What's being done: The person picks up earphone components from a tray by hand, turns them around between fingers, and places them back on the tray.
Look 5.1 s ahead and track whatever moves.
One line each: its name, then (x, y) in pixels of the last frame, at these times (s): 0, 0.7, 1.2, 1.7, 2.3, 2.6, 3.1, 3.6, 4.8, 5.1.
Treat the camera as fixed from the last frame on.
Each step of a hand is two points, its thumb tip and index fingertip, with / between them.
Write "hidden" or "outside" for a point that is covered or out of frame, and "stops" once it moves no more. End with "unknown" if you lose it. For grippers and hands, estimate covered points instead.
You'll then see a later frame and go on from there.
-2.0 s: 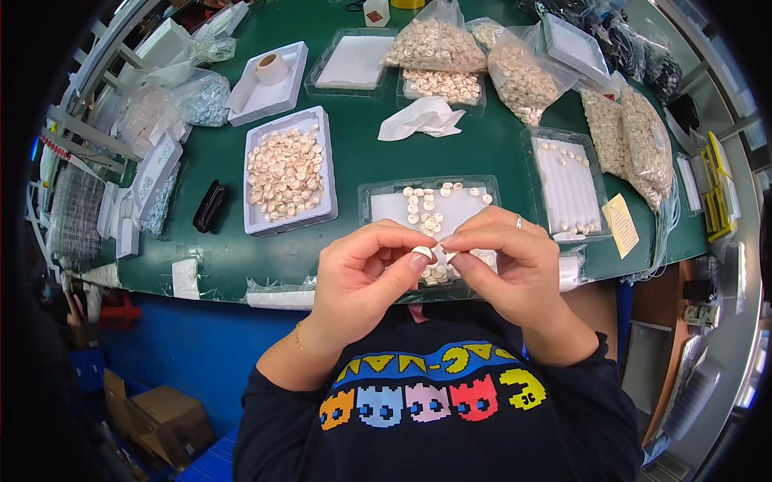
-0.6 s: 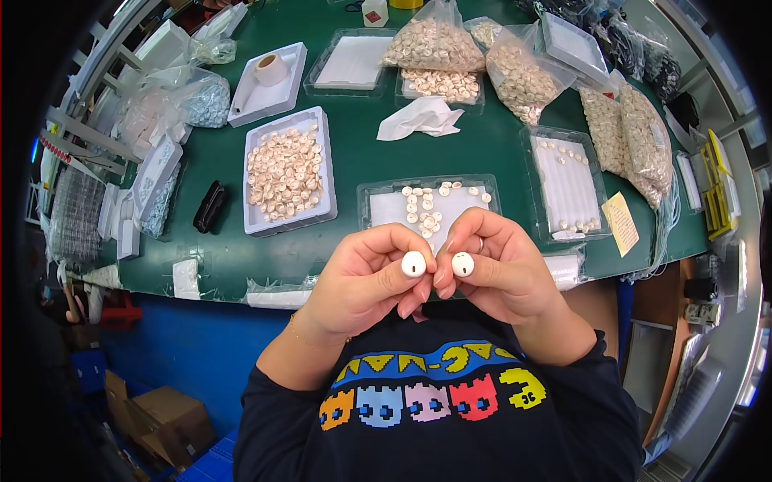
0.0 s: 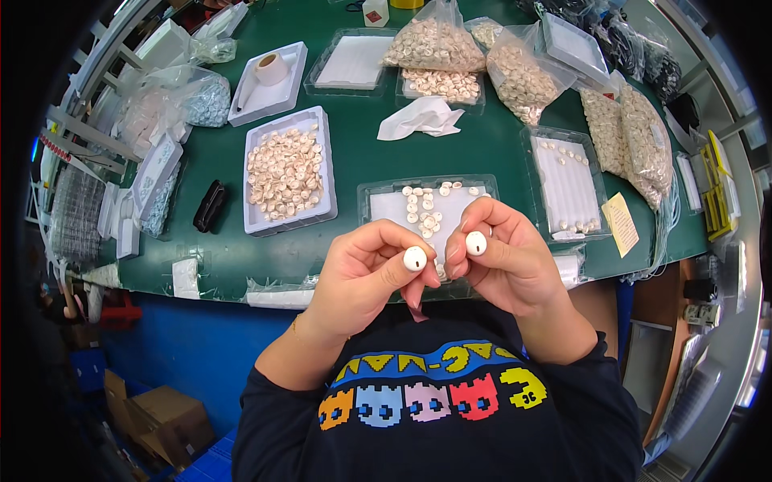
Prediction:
white earphone shell: (415, 258) (399, 229) hidden hidden hidden hidden hidden hidden hidden hidden
white earphone shell: (413, 217) (413, 217) (413, 217) (412, 214) (410, 232) (407, 252) (413, 261) (409, 254) (399, 232) (417, 232)
white earphone shell: hidden hidden hidden (435, 224) (434, 225) (458, 243) (448, 260) (445, 261) (462, 243) (441, 232)
left hand: (413, 257)/(425, 255) (395, 241)/(418, 214) (383, 189)/(388, 180) (409, 221)/(417, 212) (412, 242)/(417, 227) (417, 266)/(418, 246) (421, 273)/(411, 257) (416, 269)/(405, 259) (406, 240)/(421, 249) (425, 245)/(440, 227)
right hand: (477, 241)/(466, 224) (443, 231)/(430, 226) (442, 222)/(433, 214) (451, 227)/(442, 216) (449, 227)/(444, 221) (461, 244)/(448, 233) (451, 267)/(443, 250) (447, 264)/(440, 245) (469, 240)/(452, 224) (449, 230)/(442, 218)

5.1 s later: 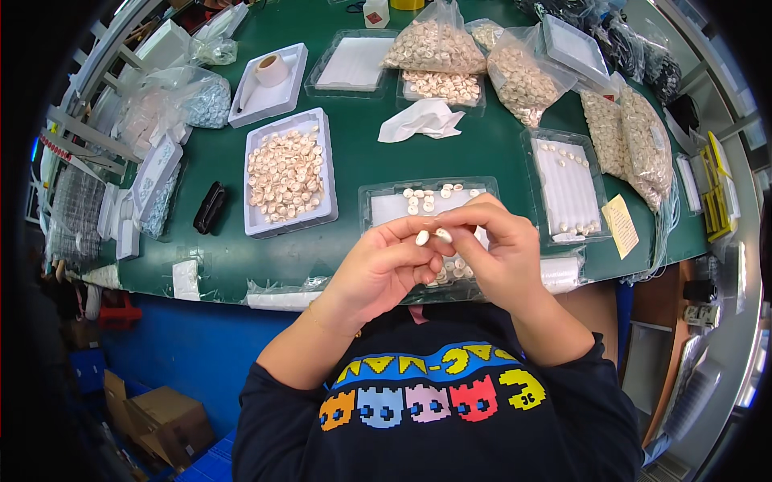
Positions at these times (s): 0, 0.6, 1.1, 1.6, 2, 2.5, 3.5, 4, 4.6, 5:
white earphone shell: (413, 210) (413, 210) (419, 212) (433, 250) (438, 266) (436, 270) (432, 268) (443, 268) (429, 257) (405, 236)
white earphone shell: (457, 223) (457, 223) (457, 219) (465, 251) (468, 269) (488, 262) (498, 267) (531, 265) (515, 254) hidden
left hand: (427, 247)/(442, 229) (359, 173)/(366, 161) (415, 216)/(419, 209) (427, 258)/(431, 237) (429, 270)/(423, 254) (429, 263)/(436, 257) (425, 265)/(434, 256) (433, 266)/(435, 261) (407, 252)/(419, 261) (404, 243)/(425, 215)
right hand: (451, 233)/(444, 221) (470, 215)/(464, 210) (460, 225)/(456, 217) (460, 250)/(456, 233) (461, 266)/(463, 243) (471, 252)/(464, 239) (480, 245)/(474, 229) (479, 235)/(484, 222) (474, 237)/(460, 214) (448, 228)/(437, 220)

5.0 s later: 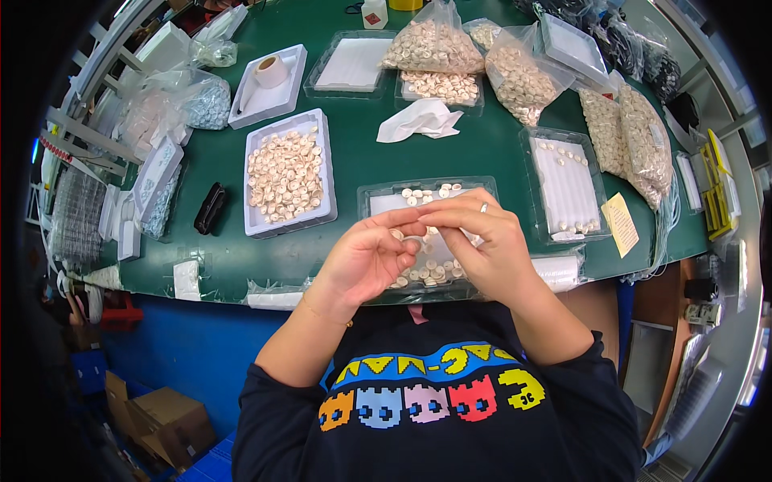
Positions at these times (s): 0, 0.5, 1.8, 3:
white earphone shell: (419, 247) (419, 247) hidden (422, 274)
white earphone shell: hidden (430, 225) (429, 225) (440, 275)
left hand: (400, 242)/(421, 214) (354, 184)/(356, 170) (400, 232)/(402, 226) (416, 281)/(410, 260)
right hand: (443, 226)/(433, 219) (444, 235)/(436, 228) (435, 226)/(437, 222) (446, 278)/(449, 256)

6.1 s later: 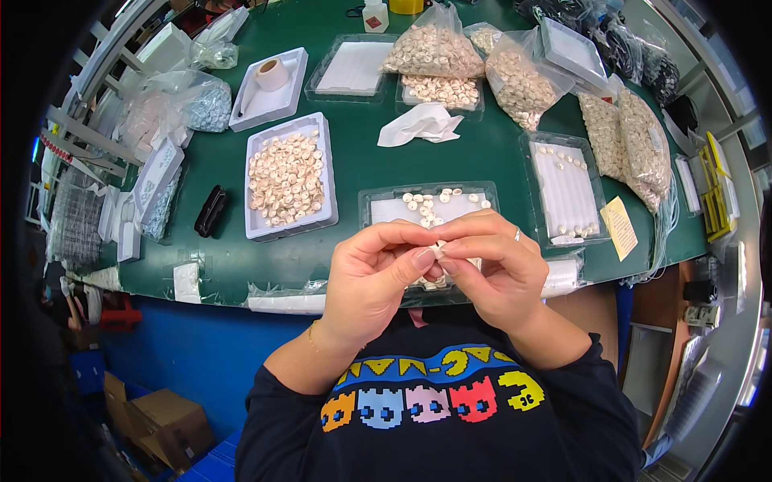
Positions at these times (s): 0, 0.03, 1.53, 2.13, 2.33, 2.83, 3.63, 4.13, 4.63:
white earphone shell: (438, 251) (439, 253) (433, 263) (426, 251) (425, 251) (427, 247) (431, 240) (549, 155) hidden
right hand: (442, 256)/(448, 242) (441, 260)/(450, 245) (433, 277)/(451, 244) (426, 268)/(433, 233) (425, 268)/(430, 236) (427, 267)/(433, 233) (435, 252)/(437, 226) (552, 160)/(555, 152) (522, 186)/(520, 176)

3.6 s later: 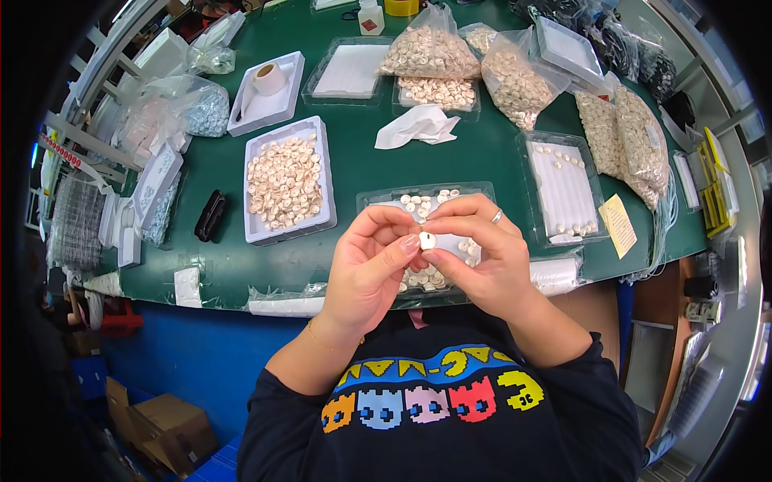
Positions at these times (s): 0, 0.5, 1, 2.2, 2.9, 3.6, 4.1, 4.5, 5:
white earphone shell: (427, 241) (546, 153) hidden hidden hidden hidden hidden hidden hidden
white earphone shell: hidden (423, 237) (423, 237) (419, 271) (411, 276) (403, 272) (405, 282) (398, 243) hidden
white earphone shell: hidden (471, 241) (471, 241) (439, 266) (444, 273) (448, 279) (452, 267) (407, 252) hidden
left hand: (409, 242)/(407, 220) (386, 222)/(386, 209) (417, 238)/(419, 231) (416, 278)/(409, 265) (411, 277)/(416, 269) (404, 273)/(417, 271) (402, 282)/(416, 274) (407, 253)/(425, 234) (370, 199)/(374, 190)
right hand: (432, 253)/(432, 227) (548, 159)/(551, 151) (518, 185)/(516, 175) (444, 271)/(435, 253) (445, 274)/(435, 266) (444, 275)/(427, 279) (452, 266)/(434, 273) (438, 239)/(415, 228) (481, 245)/(471, 241)

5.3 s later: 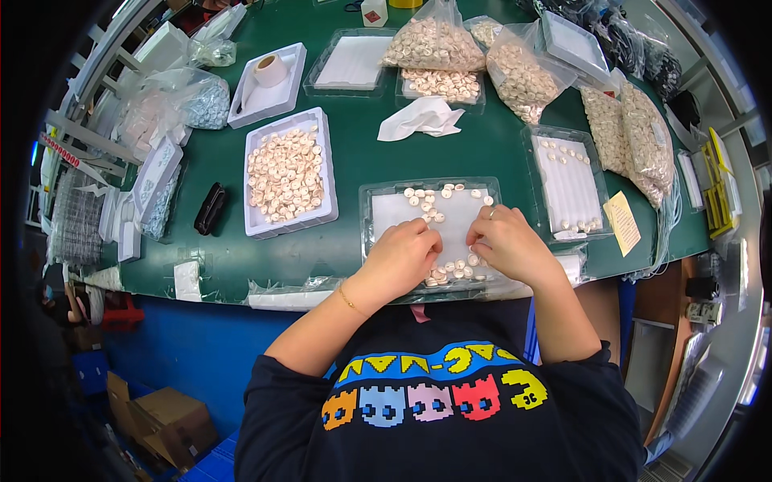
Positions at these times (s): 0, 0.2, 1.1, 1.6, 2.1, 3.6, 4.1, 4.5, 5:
white earphone shell: (432, 250) (432, 251) (430, 258) (431, 268) (420, 262) (420, 288) (428, 272) (423, 267) (416, 262)
white earphone shell: (472, 247) (467, 240) (454, 255) (454, 265) (466, 258) (473, 259) (460, 275) (460, 265) (482, 271)
left hand: (436, 255)/(436, 251) (434, 250)/(432, 244) (428, 268)/(435, 247) (426, 274)/(421, 236) (417, 257)/(434, 257) (418, 286)/(435, 288) (428, 272)/(441, 273) (419, 262)/(420, 252) (409, 262)/(426, 259)
right hand: (480, 245)/(477, 243) (475, 241)/(474, 237) (456, 261)/(455, 243) (458, 271)/(456, 247) (468, 254)/(458, 240) (475, 258)/(463, 240) (462, 274)/(454, 258) (460, 267)/(452, 249) (472, 271)/(478, 257)

